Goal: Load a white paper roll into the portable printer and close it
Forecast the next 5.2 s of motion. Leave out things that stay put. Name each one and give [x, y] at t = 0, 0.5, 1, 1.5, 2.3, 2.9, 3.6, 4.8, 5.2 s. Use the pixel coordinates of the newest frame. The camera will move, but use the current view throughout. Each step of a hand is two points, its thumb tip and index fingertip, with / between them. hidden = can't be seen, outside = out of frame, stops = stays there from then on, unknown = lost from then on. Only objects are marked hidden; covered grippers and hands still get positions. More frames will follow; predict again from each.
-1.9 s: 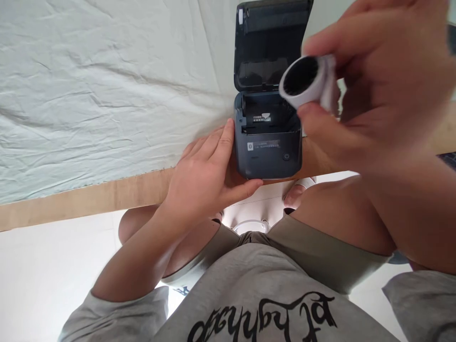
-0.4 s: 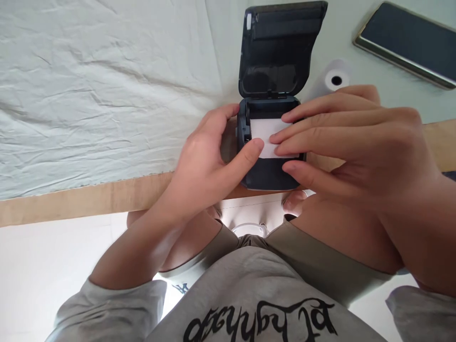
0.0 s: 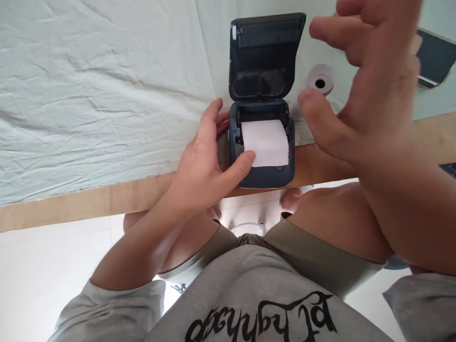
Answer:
thin white paper roll with wide black core: [264, 139] hidden hidden hidden hidden hidden [262, 149] hidden [378, 61]
left hand: [248, 155]/[229, 101] [249, 151]/[238, 95] [244, 150]/[250, 130] [246, 153]/[242, 115] [260, 192]/[234, 127] [262, 194]/[232, 137] [218, 153]/[182, 193] [231, 171]/[201, 194] [231, 166]/[205, 192]
right hand: [300, 107]/[298, 22] [346, 74]/[321, 132] [267, 127]/[306, 155] [271, 119]/[303, 160] [293, 139]/[295, 141] [283, 143]/[293, 143] [283, 119]/[295, 111] unknown

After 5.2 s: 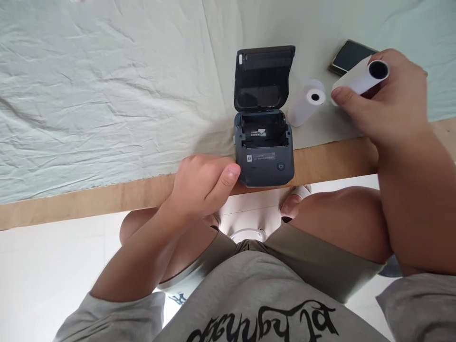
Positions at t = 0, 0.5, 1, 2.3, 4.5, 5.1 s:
thin white paper roll with wide black core: [362, 79] [358, 82] [355, 87] stops
left hand: [241, 161]/[216, 187] [242, 162]/[216, 186] [241, 162]/[216, 186] [247, 161]/[216, 187] [246, 156]/[257, 134] [260, 178]/[242, 121]
right hand: [328, 98]/[350, 86] [300, 110]/[308, 84] [291, 128]/[287, 94] [290, 125]/[294, 88] [276, 133]/[267, 119] unknown

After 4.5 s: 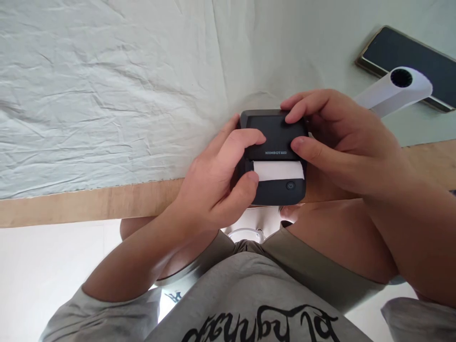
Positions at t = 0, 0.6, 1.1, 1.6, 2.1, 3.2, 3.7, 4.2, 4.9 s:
thick white paper roll with small core: hidden hidden hidden hidden hidden [276, 144] [274, 143] [455, 51] [325, 108]
left hand: [251, 171]/[266, 143] [265, 193]/[248, 124] [265, 207]/[245, 130] [264, 204]/[250, 132] [266, 208]/[242, 139] [266, 206]/[241, 137] [262, 206]/[242, 134] [263, 202]/[239, 137] [260, 203]/[241, 136]

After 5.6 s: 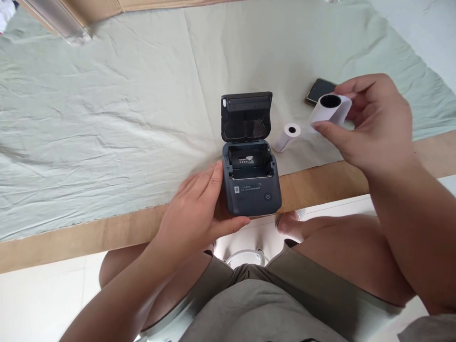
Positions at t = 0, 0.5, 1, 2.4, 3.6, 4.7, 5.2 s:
thin white paper roll with wide black core: [328, 111] [257, 158] [250, 154] hidden hidden hidden [254, 172]
left hand: [243, 212]/[227, 161] [245, 212]/[227, 159] [249, 217]/[228, 163] [238, 186]/[227, 157] [250, 216]/[228, 163] [250, 214]/[231, 163] [237, 200]/[230, 165]
right hand: [311, 128]/[327, 93] [271, 159]/[244, 150] [262, 153]/[249, 150] [275, 136]/[312, 167] [279, 168]/[282, 178] [282, 166]/[285, 177] [272, 147]/[286, 148]

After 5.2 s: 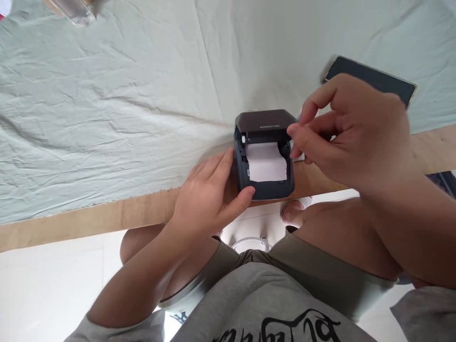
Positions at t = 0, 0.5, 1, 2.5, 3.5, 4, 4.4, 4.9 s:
thin white paper roll with wide black core: [265, 157] [262, 151] outside hidden [340, 103] stops
thick white paper roll with small core: [302, 120] [302, 120] [302, 120] [296, 122] [262, 158] [263, 159] hidden hidden
left hand: [247, 184]/[240, 150] [247, 184]/[236, 150] [236, 175]/[243, 151] [242, 185]/[239, 151] [257, 165]/[248, 137] [260, 170]/[231, 122] [262, 180]/[240, 129] [261, 201]/[255, 144]
right hand: [287, 128]/[302, 129] [268, 149]/[264, 147] [418, 20]/[373, 21] [289, 138]/[288, 99] [273, 173]/[273, 185] unknown

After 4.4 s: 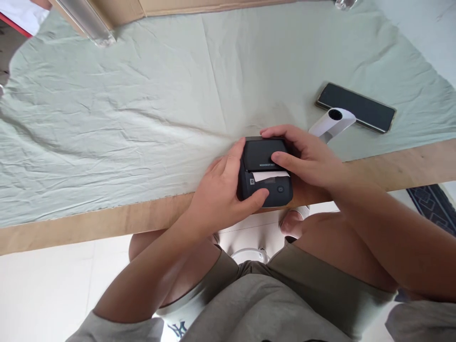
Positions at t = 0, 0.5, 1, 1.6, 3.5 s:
left hand: [264, 188]/[244, 141] [262, 209]/[258, 155] [262, 213]/[244, 153] [266, 202]/[248, 154] [259, 202]/[238, 160]
right hand: [267, 155]/[259, 139] [267, 157]/[251, 143] [283, 159]/[270, 134] [278, 162]/[265, 134] unknown

